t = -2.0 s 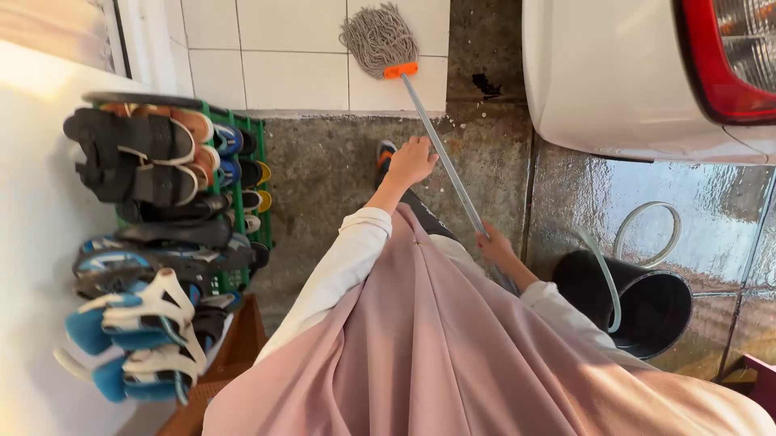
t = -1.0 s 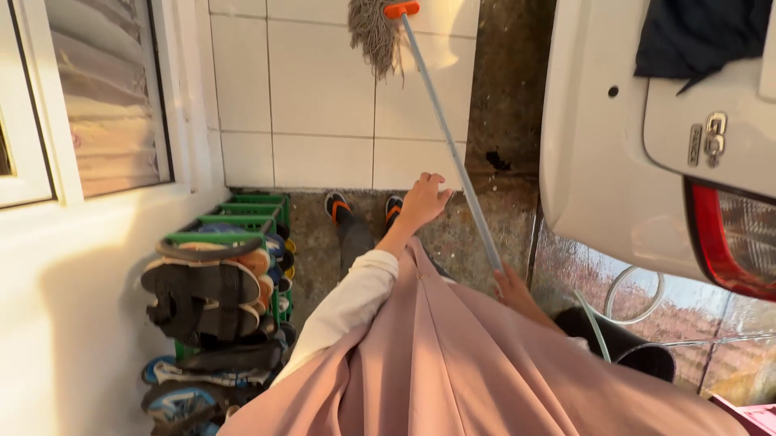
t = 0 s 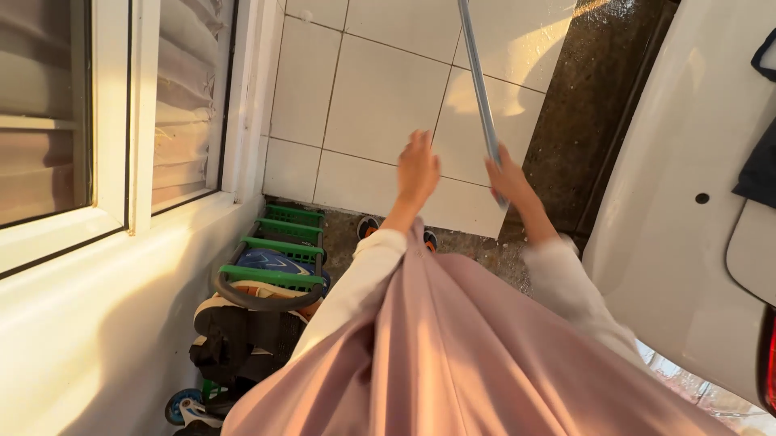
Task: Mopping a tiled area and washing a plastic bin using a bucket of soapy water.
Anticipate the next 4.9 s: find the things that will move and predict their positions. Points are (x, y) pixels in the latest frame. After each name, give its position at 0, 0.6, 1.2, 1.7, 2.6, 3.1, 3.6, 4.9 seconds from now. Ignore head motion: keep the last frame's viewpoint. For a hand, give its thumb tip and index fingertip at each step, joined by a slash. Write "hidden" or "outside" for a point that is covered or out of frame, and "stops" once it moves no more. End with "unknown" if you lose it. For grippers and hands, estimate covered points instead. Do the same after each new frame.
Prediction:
string mop with grey handle and orange clamp: (473, 61) (434, 147) (432, 38) (414, 122) (468, 292) (584, 290) (513, 237) outside
left hand: (434, 158)/(429, 134) (482, 252)/(488, 223) (403, 137)/(397, 99) (413, 158)/(433, 125) (514, 339)/(522, 325) (624, 361)/(640, 346) (549, 289)/(557, 274) (401, 182)/(381, 157)
right hand: (486, 159)/(497, 141) (519, 316)/(533, 284) (425, 72)/(437, 40) (505, 273)/(505, 229) outside unknown

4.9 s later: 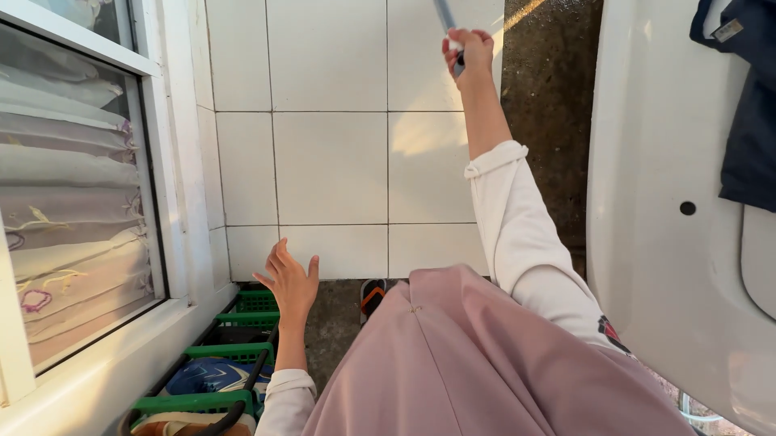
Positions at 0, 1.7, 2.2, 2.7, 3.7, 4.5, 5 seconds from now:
string mop with grey handle and orange clamp: (445, 17) (522, 297) (549, 410) (523, 309) hidden (446, 193) (451, 312)
left hand: (315, 260)/(283, 240) outside/(618, 426) outside outside/(619, 434) (356, 274)/(337, 239) (466, 250)/(477, 210) (559, 389)/(560, 371)
right hand: (446, 35)/(466, 35) outside unknown

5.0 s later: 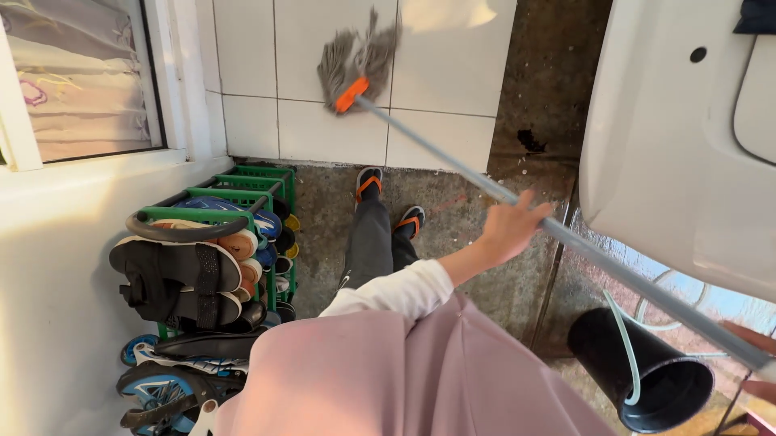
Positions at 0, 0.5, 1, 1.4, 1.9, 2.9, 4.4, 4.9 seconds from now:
string mop with grey handle and orange clamp: (449, 161) (370, 131) outside outside outside (544, 154) (464, 124) (541, 240)
left hand: (538, 226)/(542, 209) (430, 178)/(429, 162) (372, 39)/outside (313, 77)/(286, 39) (325, 95)/(308, 64) (531, 227)/(575, 217) (464, 180)/(475, 160) (577, 316)/(594, 302)

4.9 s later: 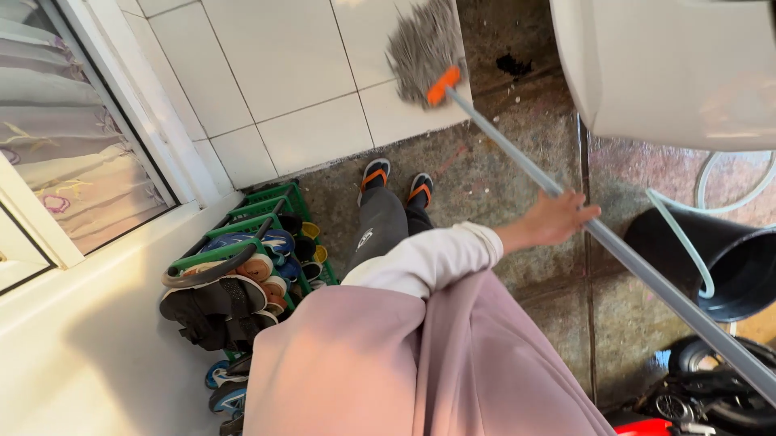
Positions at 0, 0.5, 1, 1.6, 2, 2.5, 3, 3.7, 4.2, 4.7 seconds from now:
string mop with grey handle and orange clamp: (524, 162) (407, 190) (321, 161) (270, 4) outside outside outside (521, 151) (609, 283) (613, 266)
left hand: (580, 225)/(595, 206) (459, 208)/(460, 193) (380, 173)/(373, 161) (333, 49)/(298, 16) (320, 102)/(274, 93) (320, 148)/(280, 145) (337, 133)/(302, 119) (493, 208)/(517, 173) (573, 270)/(580, 260) (652, 277)/(608, 283)

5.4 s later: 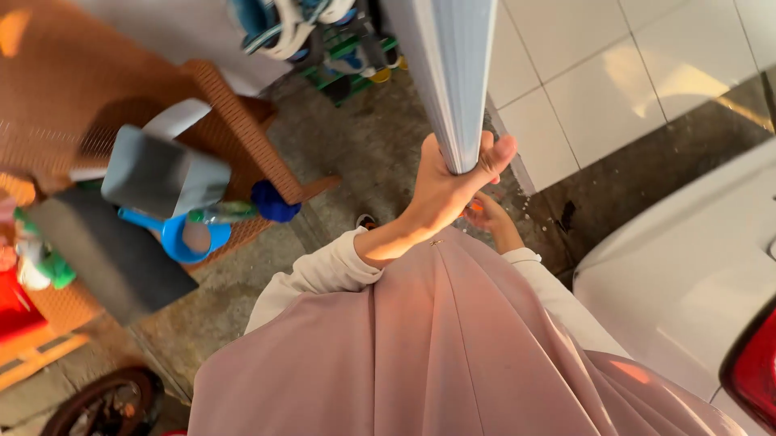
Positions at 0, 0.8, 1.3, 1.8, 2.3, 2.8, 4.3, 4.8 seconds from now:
string mop with grey handle and orange clamp: (458, 151) (351, 293) (357, 354) (329, 430) outside outside outside outside
left hand: (514, 140)/(475, 175) (248, 381)/(285, 381) (315, 422)/(330, 402) (340, 435)/(369, 417) outside outside outside outside
right hand: (470, 187)/(466, 196) (463, 145)/(458, 153) (400, 169)/(395, 170) (273, 292)/(261, 279) outside outside outside outside

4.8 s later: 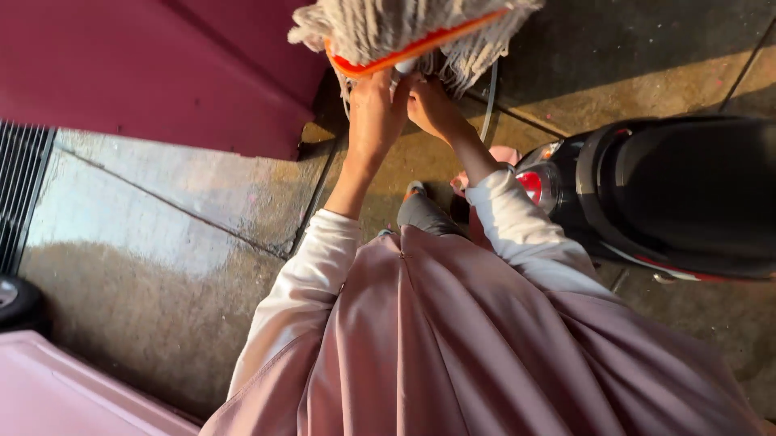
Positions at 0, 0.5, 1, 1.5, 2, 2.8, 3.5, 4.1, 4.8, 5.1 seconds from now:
string mop with grey handle and orange clamp: (406, 67) outside outside outside outside outside outside stops
left hand: (413, 76)/(401, 53) outside outside outside outside outside outside outside outside outside
right hand: (403, 94)/(405, 92) outside outside outside outside outside outside outside outside outside

